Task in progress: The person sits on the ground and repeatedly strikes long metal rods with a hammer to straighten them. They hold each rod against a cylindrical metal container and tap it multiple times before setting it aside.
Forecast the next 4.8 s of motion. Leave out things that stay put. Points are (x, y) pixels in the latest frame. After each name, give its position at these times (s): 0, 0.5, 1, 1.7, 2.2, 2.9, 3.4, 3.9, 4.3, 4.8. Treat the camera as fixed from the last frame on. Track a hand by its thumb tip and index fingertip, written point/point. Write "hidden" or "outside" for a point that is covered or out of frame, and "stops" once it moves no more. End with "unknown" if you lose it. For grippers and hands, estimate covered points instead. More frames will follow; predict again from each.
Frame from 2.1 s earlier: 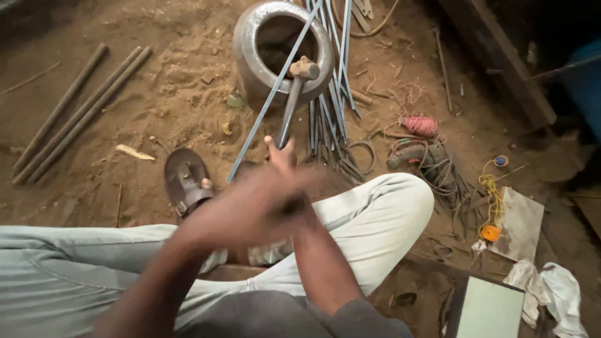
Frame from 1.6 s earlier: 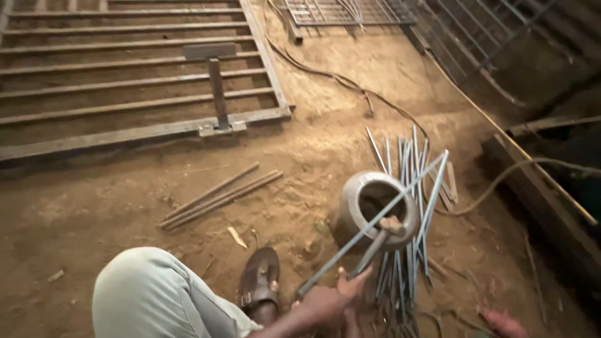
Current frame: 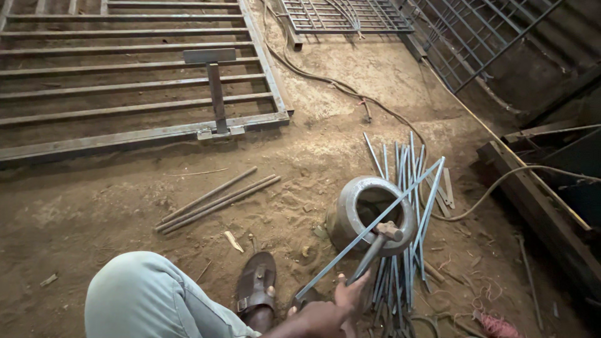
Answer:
metal-handled hammer: (367, 260) (367, 258) (367, 249) (367, 249) (365, 247) (369, 247) stops
long blue-gray metal rod: (374, 225) (374, 225) (384, 209) (361, 225) (354, 228) (361, 221) (357, 220) (362, 217) stops
left hand: (340, 333)/(341, 320) (328, 285)/(327, 265) (322, 269)/(317, 263) (294, 241)/(294, 246) (313, 259)/(312, 265) (315, 260)/(308, 260) (295, 247)/(289, 249) (258, 306)/(253, 301) stops
right hand: (342, 274)/(371, 270) (342, 268)/(370, 265) (354, 256)/(349, 262) (359, 256)/(355, 259) (359, 252)/(355, 254) (359, 253)/(357, 256) (367, 253)/(359, 249) stops

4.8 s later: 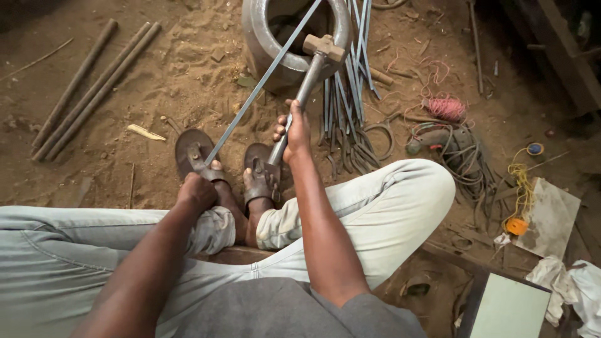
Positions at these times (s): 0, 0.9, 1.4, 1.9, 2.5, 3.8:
metal-handled hammer: (304, 94) (303, 91) (303, 91) (303, 93) (302, 97) (327, 44)
long blue-gray metal rod: (280, 57) (280, 57) (280, 57) (280, 57) (280, 57) (285, 40)
left hand: (207, 196)/(201, 198) (207, 196)/(202, 197) (206, 196)/(202, 198) (205, 196)/(201, 198) (199, 197)/(197, 193) (234, 115)/(231, 128)
right hand: (297, 102)/(289, 103) (296, 102)/(289, 103) (296, 102)/(288, 103) (296, 102)/(288, 103) (298, 104)/(289, 102) (311, 72)/(317, 80)

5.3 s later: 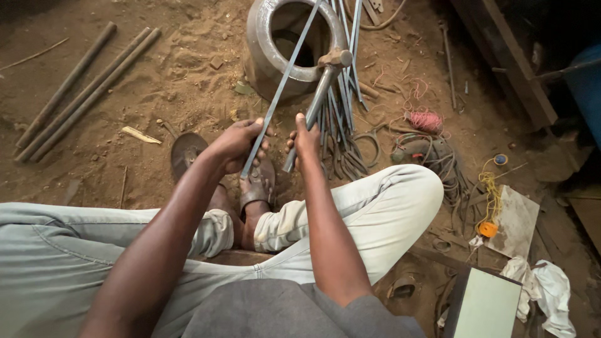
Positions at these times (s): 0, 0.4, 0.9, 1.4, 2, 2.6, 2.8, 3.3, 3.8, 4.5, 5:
metal-handled hammer: (316, 101) (317, 100) (317, 99) (317, 99) (321, 95) (319, 101) (326, 95) (332, 58) (314, 93) (307, 99) (303, 99)
long blue-gray metal rod: (290, 66) (311, 65) (318, 70) (317, 71) (317, 69) (299, 60) (296, 57) (294, 59) (295, 54) (305, 56) (311, 64)
left hand: (260, 120)/(269, 133) (293, 112)/(310, 123) (307, 120)/(332, 124) (305, 121)/(333, 124) (307, 113)/(316, 129) (270, 121)/(266, 124) (264, 122)/(257, 123) (261, 121)/(256, 131) (260, 121)/(261, 133) (281, 108)/(293, 124) (299, 118)/(317, 133)
right hand: (300, 115)/(300, 122) (303, 118)/(297, 124) (308, 130)/(301, 135) (307, 130)/(301, 134) (304, 127)/(297, 131) (306, 110)/(300, 118) (323, 101)/(308, 110) (320, 80)/(319, 91) (300, 118)/(304, 132) (294, 121)/(291, 129) (306, 127)/(317, 136)

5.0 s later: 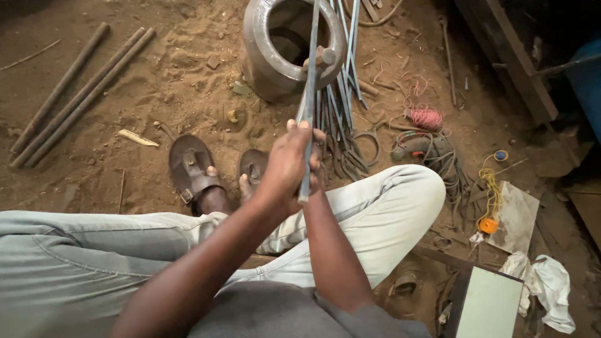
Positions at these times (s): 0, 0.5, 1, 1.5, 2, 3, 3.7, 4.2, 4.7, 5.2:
metal-handled hammer: (303, 103) (302, 102) (306, 106) (307, 104) (310, 104) (363, 43) (315, 103) (312, 104) (313, 107) (317, 110)
long blue-gray metal rod: (312, 70) (314, 90) (323, 98) (293, 88) (273, 81) (276, 80) (270, 72) (278, 71) (280, 67) (275, 89)
left hand: (301, 125)/(319, 139) (306, 139)/(332, 156) (319, 164)/(337, 181) (271, 170)/(280, 183) (233, 168)/(221, 173) (238, 174)/(239, 182) (240, 175)/(235, 184) (250, 169)/(243, 173) (239, 137)/(242, 141) (253, 147)/(255, 153)
right hand: (306, 131)/(318, 140) (310, 141)/(300, 132) (291, 123)/(290, 129) (290, 121)/(288, 129) (295, 119)/(289, 127) (341, 61)/(331, 62) (304, 120)/(301, 130) (305, 120)/(296, 129) (312, 116)/(295, 124) (322, 116)/(303, 121)

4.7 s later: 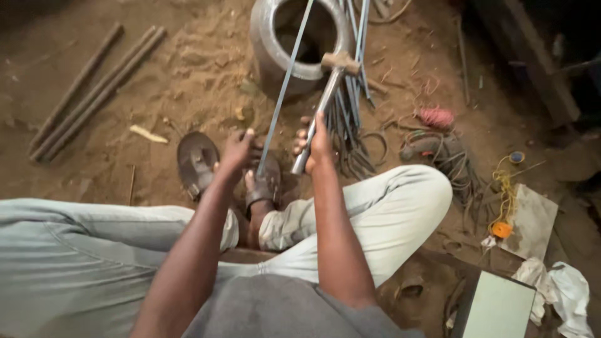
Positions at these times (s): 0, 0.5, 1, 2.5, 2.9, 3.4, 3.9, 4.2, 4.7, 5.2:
metal-handled hammer: (324, 103) (327, 106) (361, 106) (340, 100) (340, 101) (340, 103) (370, 97) (381, 89) (357, 98) (342, 96)
long blue-gray metal rod: (292, 62) (286, 84) (294, 56) (321, 47) (317, 49) (310, 51) (292, 42) (319, 43) (295, 33) (289, 56)
left hand: (250, 131)/(252, 135) (263, 142)/(265, 148) (266, 142)/(267, 146) (312, 104)/(323, 114) (313, 107)/(324, 114) (299, 112)/(307, 112) (257, 116)/(248, 118) (331, 153)/(325, 149) (239, 58)/(233, 19) (217, 74)/(214, 72)
right hand: (323, 112)/(305, 120) (332, 112)/(313, 117) (372, 109)/(348, 107) (339, 106)/(321, 111) (340, 107)/(322, 112) (341, 109)/(323, 113) (374, 103)/(352, 103) (383, 104)/(362, 101) (361, 107)/(341, 106) (339, 108)/(323, 111)

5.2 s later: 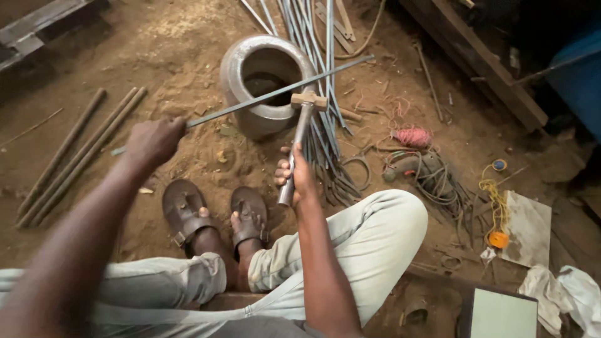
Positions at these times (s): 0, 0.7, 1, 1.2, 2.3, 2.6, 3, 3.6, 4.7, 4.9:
metal-handled hammer: (300, 134) (292, 140) (293, 137) (293, 135) (284, 134) (283, 136) (282, 135) (314, 78) (296, 125) (292, 127)
long blue-gray metal rod: (246, 104) (193, 136) (189, 145) (195, 153) (259, 135) (255, 141) (250, 146) (249, 155) (250, 146) (250, 146)
left hand: (178, 132)/(175, 130) (108, 200)/(105, 198) (119, 206)/(114, 200) (133, 213)/(125, 213) (252, 233)/(244, 224) (246, 230)/(236, 225) (232, 238)/(221, 240) (224, 231)/(218, 245) (227, 221)/(222, 236) (231, 217)/(234, 227)
right hand: (299, 146)/(285, 151) (292, 150)/(278, 154) (291, 148)/(277, 152) (290, 147)/(277, 153) (283, 146)/(270, 150) (282, 146)/(269, 151) (281, 145)/(268, 151) (298, 105)/(292, 109) (284, 141)/(286, 152) (281, 143)/(287, 154)

